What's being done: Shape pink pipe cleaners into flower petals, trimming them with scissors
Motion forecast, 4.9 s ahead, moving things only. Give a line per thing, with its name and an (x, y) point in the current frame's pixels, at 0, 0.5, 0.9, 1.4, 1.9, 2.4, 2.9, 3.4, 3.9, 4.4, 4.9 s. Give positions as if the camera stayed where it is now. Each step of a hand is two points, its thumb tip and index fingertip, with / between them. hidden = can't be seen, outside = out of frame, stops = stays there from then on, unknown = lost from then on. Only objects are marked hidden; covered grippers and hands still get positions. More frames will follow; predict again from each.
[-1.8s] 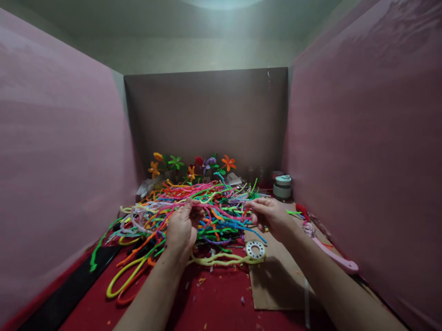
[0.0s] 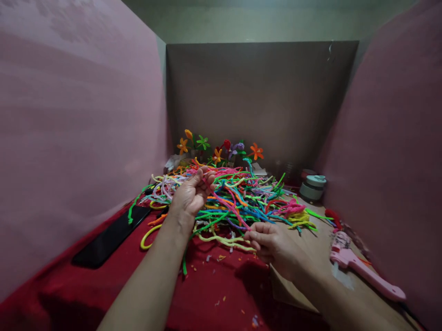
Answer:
pink pipe cleaner: (228, 205) (222, 218) (223, 217) (225, 212) (227, 193) (241, 197) (249, 191) (262, 208) (258, 203) (252, 200) (252, 203)
left hand: (202, 171)/(205, 169) (197, 168)/(202, 172) (199, 169)/(206, 171) (198, 175)/(203, 175) (182, 162)/(202, 162) (223, 180)/(226, 184) (232, 184)/(235, 188) (260, 207)/(259, 211) (263, 206)/(260, 207) (265, 210)/(262, 216) (259, 205)/(258, 210)
right hand: (249, 237)/(253, 242) (244, 238)/(246, 249) (248, 235)/(250, 247) (253, 230)/(255, 242) (255, 224)/(255, 234) (270, 212)/(268, 214) (270, 207)/(266, 201) (271, 207)/(267, 207) (263, 214)/(260, 219) (259, 223)/(261, 230) (263, 220)/(256, 223)

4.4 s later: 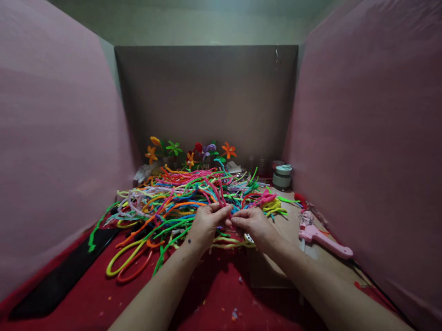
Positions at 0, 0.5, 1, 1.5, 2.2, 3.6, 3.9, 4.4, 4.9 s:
right hand: (230, 221)/(232, 228) (233, 217)/(227, 221) (231, 221)/(232, 220) (233, 217)/(233, 218) (231, 220)/(232, 229) (231, 219)/(233, 227) (232, 217)/(235, 226) (234, 219)/(237, 224) (233, 217)/(235, 221)

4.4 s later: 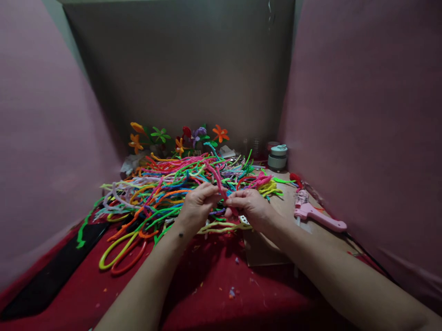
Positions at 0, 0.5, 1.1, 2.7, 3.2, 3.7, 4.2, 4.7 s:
pink pipe cleaner: (220, 185) (219, 183) (219, 187) (220, 186) (220, 190) (217, 192) (213, 192) (212, 193)
scissors with yellow and red handles: (132, 246) (132, 246) (132, 246) (132, 246) (116, 261) (98, 278) (199, 237) (203, 233)
left hand: (224, 197)/(228, 196) (221, 196)/(220, 196) (226, 207)/(227, 208) (154, 213)/(153, 215) unknown
right hand: (226, 203)/(230, 209) (225, 202)/(228, 206) (225, 200)/(229, 206) (228, 200)/(232, 204) (228, 204)/(230, 208) (228, 207)/(228, 206) (225, 211)/(223, 209) (225, 214)/(223, 215)

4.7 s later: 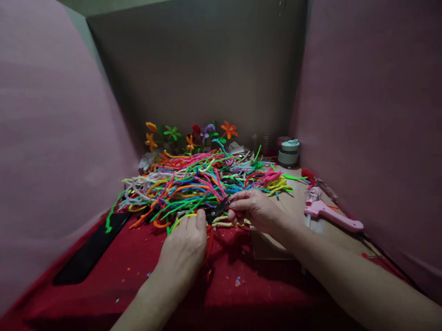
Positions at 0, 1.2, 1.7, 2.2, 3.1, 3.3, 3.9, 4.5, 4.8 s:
pink pipe cleaner: (219, 188) (219, 189) (219, 188) (217, 187) (218, 184) (218, 184) (227, 196) (225, 186) (227, 186)
scissors with yellow and red handles: (210, 225) (136, 242) hidden hidden (150, 230) stops
left hand: (195, 227)/(202, 211) (144, 241)/(137, 249) unknown
right hand: (232, 208)/(229, 209) (231, 204)/(231, 202) (231, 204)/(231, 204) (229, 203)/(229, 202) (229, 200)/(233, 207) (230, 206)/(233, 210) (228, 215)/(231, 219) (238, 191)/(236, 198) (236, 193)/(238, 198)

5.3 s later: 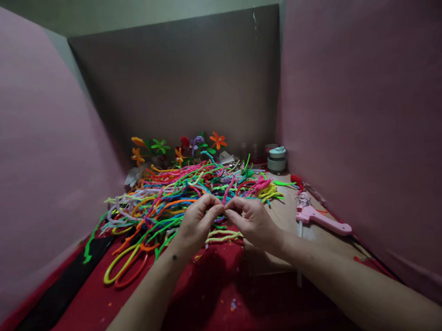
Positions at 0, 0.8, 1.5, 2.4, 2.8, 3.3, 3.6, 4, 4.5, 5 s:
pink pipe cleaner: (225, 200) (223, 209) (224, 221) (219, 216) (223, 218) (232, 233) (229, 231) (229, 234) (234, 209) (232, 208)
left hand: (224, 206)/(221, 213) (219, 211)/(219, 217) (224, 218)/(220, 223) (220, 210)/(215, 215) (225, 212)/(226, 218) (227, 211)/(223, 219) (221, 209)/(218, 219) (223, 207)/(221, 211) (229, 225)/(240, 220) (225, 217)/(227, 206)
right hand: (228, 212)/(228, 220) (223, 213)/(226, 222) (225, 225)/(224, 231) (217, 223)/(222, 236) (220, 224)/(224, 235) (220, 222)/(225, 238) (222, 226)/(223, 240) (223, 220)/(225, 225) (233, 201)/(238, 204) (230, 207)/(234, 207)

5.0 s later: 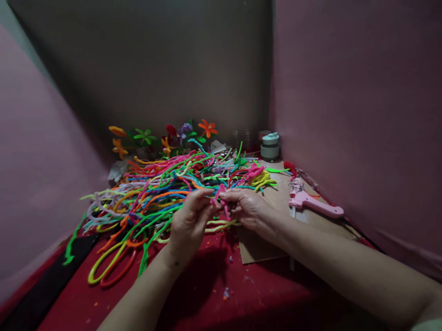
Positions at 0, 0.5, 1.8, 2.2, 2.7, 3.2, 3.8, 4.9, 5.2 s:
left hand: (214, 208)/(216, 196) (217, 214)/(224, 211) (219, 216)/(217, 220) (220, 208)/(211, 192) (220, 211)/(220, 215) (218, 211)/(217, 218) (221, 209)/(220, 198) (220, 205)/(218, 212) (220, 205)/(217, 214)
right hand: (220, 197)/(224, 197) (219, 203)/(225, 200) (218, 210)/(225, 209) (218, 200)/(226, 206) (219, 202)/(225, 208) (215, 203)/(223, 206) (221, 202)/(221, 202) (218, 200)/(224, 203) (216, 199)/(224, 203)

